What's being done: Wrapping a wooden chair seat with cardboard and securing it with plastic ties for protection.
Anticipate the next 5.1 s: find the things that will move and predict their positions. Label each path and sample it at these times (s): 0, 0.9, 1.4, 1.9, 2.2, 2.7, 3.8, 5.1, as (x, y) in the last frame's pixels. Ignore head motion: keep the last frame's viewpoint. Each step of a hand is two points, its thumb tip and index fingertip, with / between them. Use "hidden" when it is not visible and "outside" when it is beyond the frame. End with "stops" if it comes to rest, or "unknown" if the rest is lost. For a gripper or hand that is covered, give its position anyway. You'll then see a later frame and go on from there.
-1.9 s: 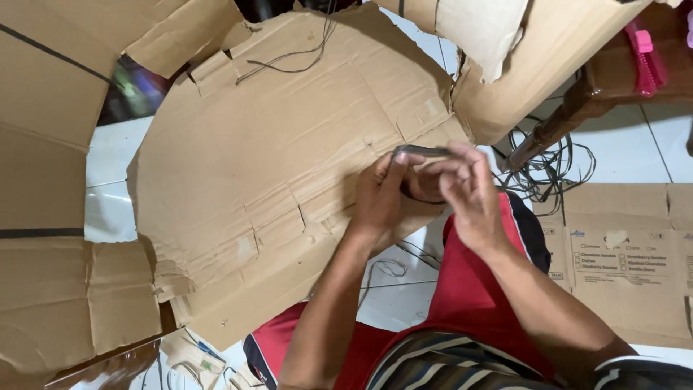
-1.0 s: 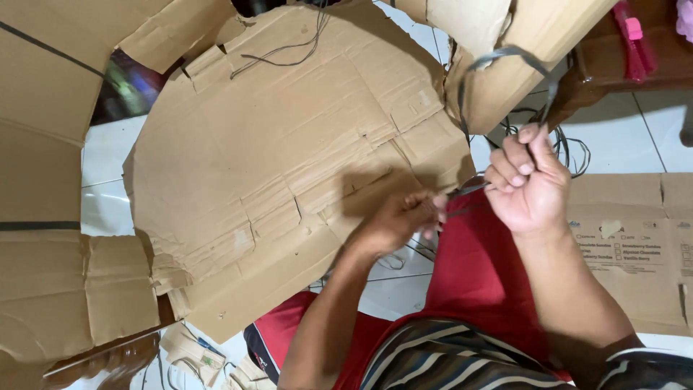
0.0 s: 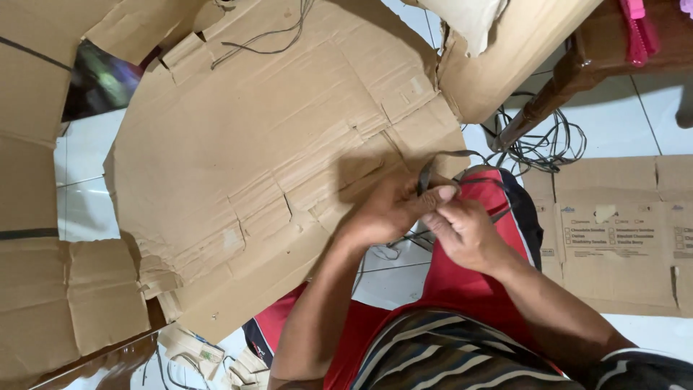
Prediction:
long black plastic tie: (429, 171) (373, 113) (344, 73) (339, 65) (350, 77) (357, 79) (349, 63) (350, 101)
left hand: (452, 186)/(461, 186) (382, 170)/(383, 153) (329, 130)/(335, 161) (318, 127)/(328, 151) (319, 125)/(329, 147) (312, 124)/(326, 147) (296, 120)/(304, 138) (279, 114)/(289, 127)
right hand: (427, 209)/(424, 220) (383, 75)/(368, 87) (333, 125)/(329, 131) (340, 110)/(347, 128) (335, 122)/(325, 94) (330, 130)/(315, 109) (310, 115)/(304, 104) (389, 98)/(386, 102)

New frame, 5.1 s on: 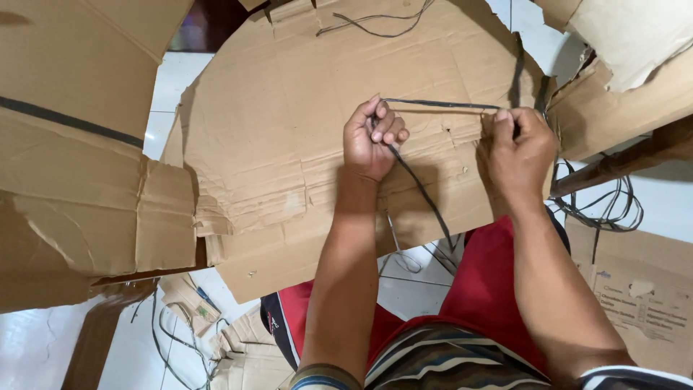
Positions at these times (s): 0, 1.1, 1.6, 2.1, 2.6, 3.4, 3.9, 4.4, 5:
long black plastic tie: (455, 105) (459, 117) (522, 108) (520, 109) (481, 121) (486, 112) (553, 134) (519, 155) (534, 156)
left hand: (376, 98)/(383, 113) (401, 109)/(406, 127) (405, 113)/(410, 131) (412, 113)/(416, 132) (398, 99)/(402, 117) (408, 107)/(412, 122) (437, 133)/(435, 144) (441, 137)/(440, 147) (433, 124)/(436, 135)
right hand: (496, 112)/(492, 115) (480, 115)/(471, 129) (455, 123)/(450, 135) (437, 128)/(438, 100) (520, 133)/(517, 130) (520, 142)/(522, 131) (456, 155)/(454, 160) (549, 166)/(536, 175) (552, 166)/(545, 175)

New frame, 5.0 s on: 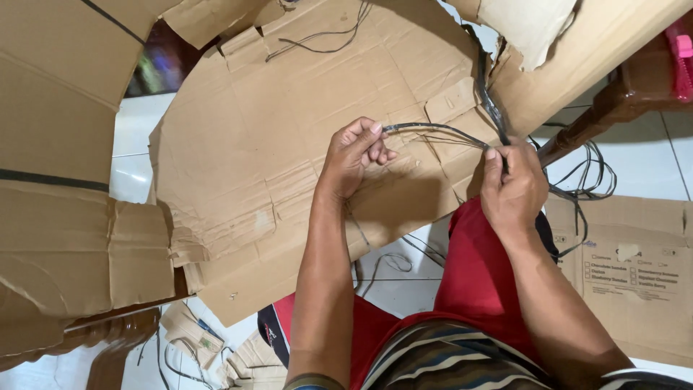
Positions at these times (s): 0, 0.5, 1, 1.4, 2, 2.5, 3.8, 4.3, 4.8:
long black plastic tie: (476, 140) (463, 147) (503, 115) (491, 125) (499, 120) (469, 121) (462, 148) (460, 147) (514, 158)
left hand: (378, 125)/(385, 134) (428, 144)/(420, 104) (440, 133)/(434, 106) (435, 131)/(433, 119) (488, 112)/(481, 118) (443, 106)/(445, 111) (452, 122)/(452, 104) (448, 119)/(448, 102) (505, 156)/(513, 156)
right hand: (496, 147)/(493, 156) (475, 154)/(471, 163) (531, 153)/(518, 153) (507, 157)/(504, 160) (514, 151)/(503, 157) (523, 151)/(512, 155) (580, 131)/(562, 140) (604, 113)/(594, 108) (547, 182)/(538, 186)

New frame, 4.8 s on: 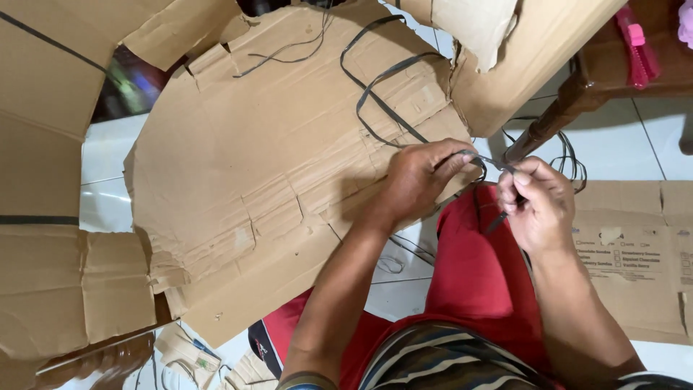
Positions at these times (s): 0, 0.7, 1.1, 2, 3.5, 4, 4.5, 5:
long black plastic tie: (482, 159) (460, 150) (472, 154) (457, 143) (458, 146) stops
left hand: (470, 159)/(479, 158) (448, 134)/(449, 129) (464, 152)/(465, 150) (444, 137)/(436, 117) (454, 110)/(439, 65) (446, 95)/(437, 66) (446, 93)/(434, 64) (446, 93)/(431, 64)
right hand: (517, 179)/(509, 184) (479, 170)/(469, 165) (492, 155)/(491, 139) (530, 144)/(525, 150) (598, 139)/(598, 141) (551, 131)/(550, 134) (524, 124)/(524, 127) (539, 106)/(534, 106)

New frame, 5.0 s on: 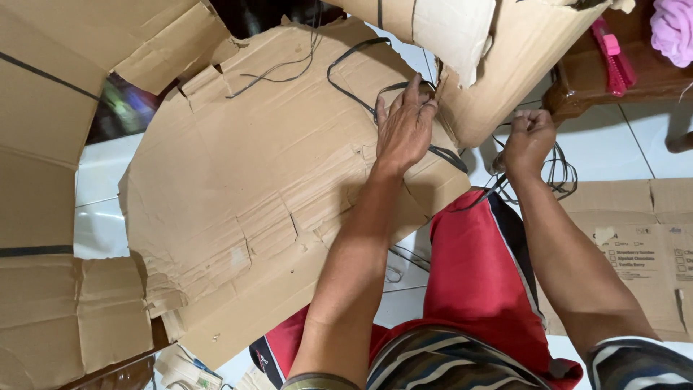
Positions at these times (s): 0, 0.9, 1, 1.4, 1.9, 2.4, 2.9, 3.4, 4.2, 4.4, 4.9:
long black plastic tie: (448, 157) (446, 154) (447, 154) (446, 154) (447, 156) (446, 157) (445, 157) (446, 154) (436, 137) (430, 142) (429, 139)
left hand: (433, 105)/(418, 77) (427, 105)/(407, 73) (427, 105)/(408, 73) (427, 104)/(410, 72) (431, 104)/(425, 84) (431, 105)/(426, 85) (426, 103)/(401, 71) (420, 92)/(426, 88) (455, 170)/(453, 191) (454, 172)/(466, 192) (459, 184)/(462, 190)
right hand: (525, 113)/(520, 113) (509, 82)/(517, 90) (515, 84)/(522, 94) (521, 85)/(519, 91) (533, 101)/(531, 102) (530, 110)/(523, 114) (495, 79)/(488, 80) (485, 93)/(473, 96) (470, 193)/(463, 184) (452, 214)/(446, 211) (444, 156)/(440, 143)

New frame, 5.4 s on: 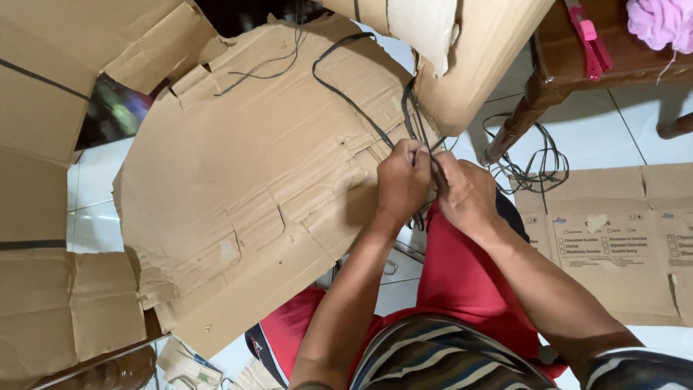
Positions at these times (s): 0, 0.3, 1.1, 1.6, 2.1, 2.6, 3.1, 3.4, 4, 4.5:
left hand: (425, 151)/(424, 152) (431, 147)/(433, 157) (430, 138)/(434, 135) (446, 143)/(440, 140) (407, 129)/(404, 133) (415, 141)/(411, 145) (438, 155)/(446, 153) (445, 149)/(447, 149) (441, 144)/(443, 146) (440, 143)/(444, 145)
right hand: (441, 171)/(437, 174) (441, 186)/(432, 188) (448, 147)/(438, 151) (483, 124)/(466, 136) (459, 140)/(456, 146) (466, 151)/(466, 164) (469, 150)/(458, 162) (447, 168)/(442, 176) (447, 151)/(447, 142) (448, 148)/(448, 139)

